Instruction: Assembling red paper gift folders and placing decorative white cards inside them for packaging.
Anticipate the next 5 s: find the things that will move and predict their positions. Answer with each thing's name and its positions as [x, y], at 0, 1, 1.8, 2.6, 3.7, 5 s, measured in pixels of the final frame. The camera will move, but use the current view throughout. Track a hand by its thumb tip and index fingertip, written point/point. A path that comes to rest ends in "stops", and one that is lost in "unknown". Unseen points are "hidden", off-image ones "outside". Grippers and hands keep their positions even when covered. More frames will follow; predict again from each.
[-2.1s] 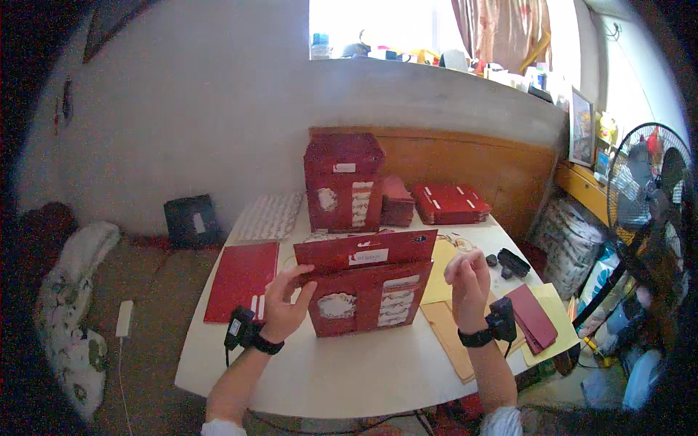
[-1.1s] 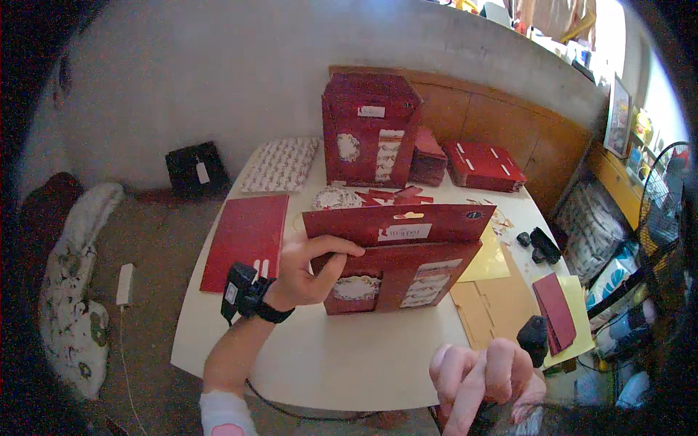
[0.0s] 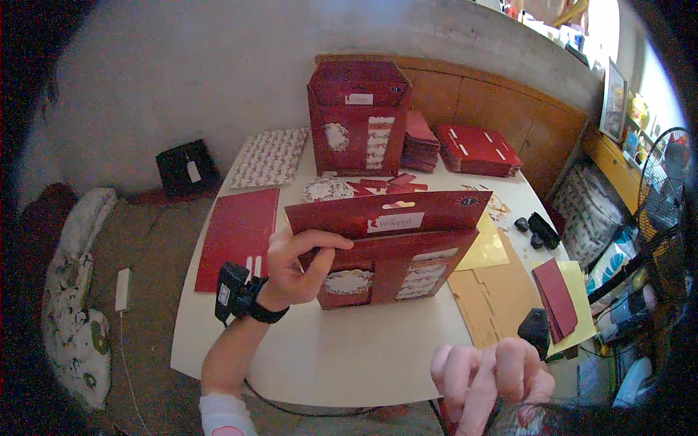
red paper gift folder: [387, 252] [390, 252] [389, 252] [396, 261] [400, 262] [402, 273]
left hand: [326, 248]/[343, 245] [327, 247]/[346, 245] [328, 249]/[347, 246] [364, 264]/[368, 247] [361, 261]/[366, 256] [359, 270]/[357, 240]
right hand: [551, 387]/[517, 412] [569, 387]/[534, 403] [562, 379]/[535, 388] [434, 250]/[428, 241] [455, 243]/[460, 239] [452, 269]/[449, 245]

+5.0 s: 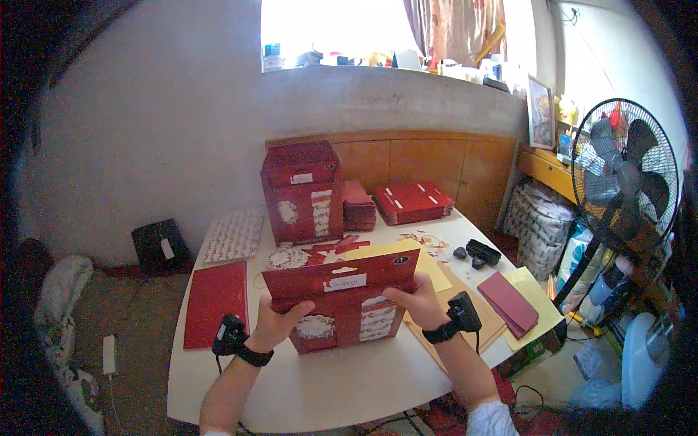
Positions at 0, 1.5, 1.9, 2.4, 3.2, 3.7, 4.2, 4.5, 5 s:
left hand: [311, 304]/[306, 283] [319, 305]/[309, 278] [319, 306]/[308, 280] [320, 307]/[310, 282] [322, 318]/[316, 291] [321, 322]/[315, 290] [304, 294]/[296, 283] [313, 301]/[314, 290] [315, 299]/[314, 289]
right hand: [385, 294]/[380, 277] [372, 296]/[376, 270] [374, 297]/[376, 271] [370, 296]/[378, 266] [379, 293]/[377, 275] [381, 293]/[384, 260] [399, 277]/[402, 260] [383, 294]/[380, 284] [385, 289]/[382, 283]

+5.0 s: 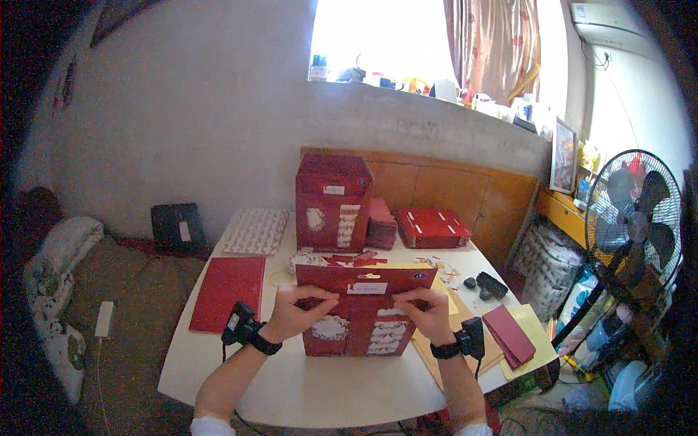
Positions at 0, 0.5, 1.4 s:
red paper gift folder: [361, 313] [361, 312] [415, 181]
left hand: [333, 302]/[334, 294] [318, 303]/[319, 291] [344, 270]/[332, 246]
right hand: [398, 305]/[396, 298] [413, 300]/[414, 293] [452, 187]/[458, 179]

